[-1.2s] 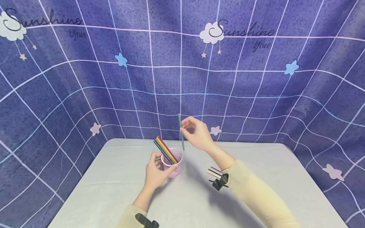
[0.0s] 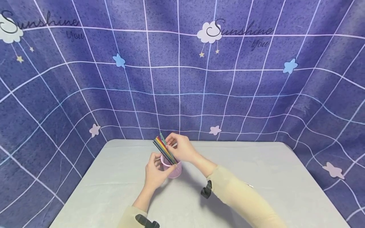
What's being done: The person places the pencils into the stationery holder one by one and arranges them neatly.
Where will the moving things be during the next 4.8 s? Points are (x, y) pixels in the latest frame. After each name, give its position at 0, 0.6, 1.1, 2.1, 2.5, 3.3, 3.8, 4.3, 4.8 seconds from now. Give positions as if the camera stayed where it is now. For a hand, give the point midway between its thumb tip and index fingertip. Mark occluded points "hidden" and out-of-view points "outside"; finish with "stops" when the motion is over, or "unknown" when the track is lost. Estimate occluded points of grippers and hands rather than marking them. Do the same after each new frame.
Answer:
dark red pencil: hidden (228, 178) (228, 178) (228, 178) (228, 178) (228, 178) (228, 178) (221, 176) (223, 158)
right hand: (163, 144) (160, 149) (163, 146) (191, 135) (205, 142) (224, 161) (222, 174) (223, 175) (221, 157)

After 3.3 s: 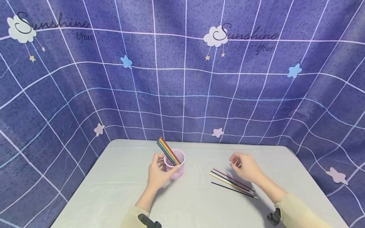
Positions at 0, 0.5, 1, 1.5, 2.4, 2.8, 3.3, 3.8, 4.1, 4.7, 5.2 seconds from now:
dark red pencil: (233, 179) (233, 179) (227, 176) (228, 159) (199, 133) (183, 135) (173, 145) (169, 149) (168, 150) (170, 152) (170, 152)
right hand: (227, 163) (225, 176) (226, 177) (225, 159) (196, 134) (180, 136) (171, 146) (168, 152) (167, 153) (177, 142) (194, 132)

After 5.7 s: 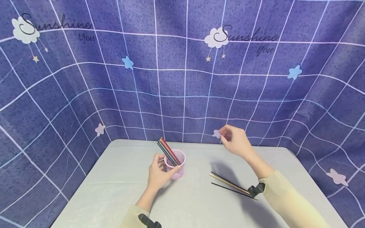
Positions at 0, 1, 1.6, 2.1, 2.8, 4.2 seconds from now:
dark navy pencil: (231, 182) (231, 182) (226, 179) (230, 178) (215, 142) (177, 149)
right hand: (217, 135) (226, 162) (221, 178) (221, 175) (208, 139) (173, 148)

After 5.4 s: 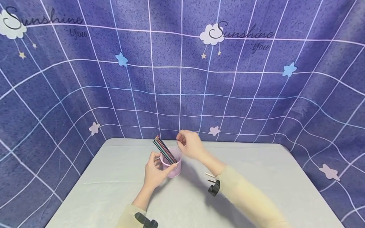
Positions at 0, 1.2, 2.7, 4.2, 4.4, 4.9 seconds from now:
yellow-orange pencil: (210, 175) (210, 175) (224, 182) (185, 126) (182, 127) (177, 140)
right hand: (175, 141) (215, 147) (216, 179) (182, 125) (180, 125) (175, 138)

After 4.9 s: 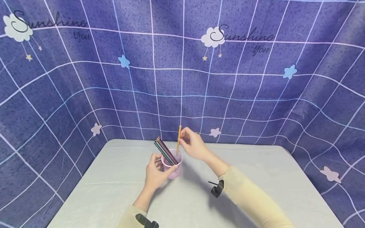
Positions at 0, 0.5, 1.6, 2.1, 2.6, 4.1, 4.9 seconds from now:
yellow-orange pencil: (179, 141) (176, 147) (169, 148) stops
black pencil: (214, 184) (214, 184) (214, 184) (214, 184) (214, 184) (228, 190) (225, 183)
right hand: (176, 139) (172, 145) (166, 146) (181, 140) (202, 142) (215, 180) (214, 177)

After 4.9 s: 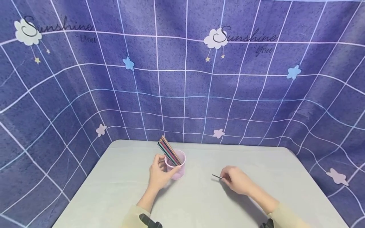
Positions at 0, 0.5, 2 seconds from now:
black pencil: (227, 181) (217, 147) (177, 143)
right hand: (218, 178) (212, 142) (175, 139)

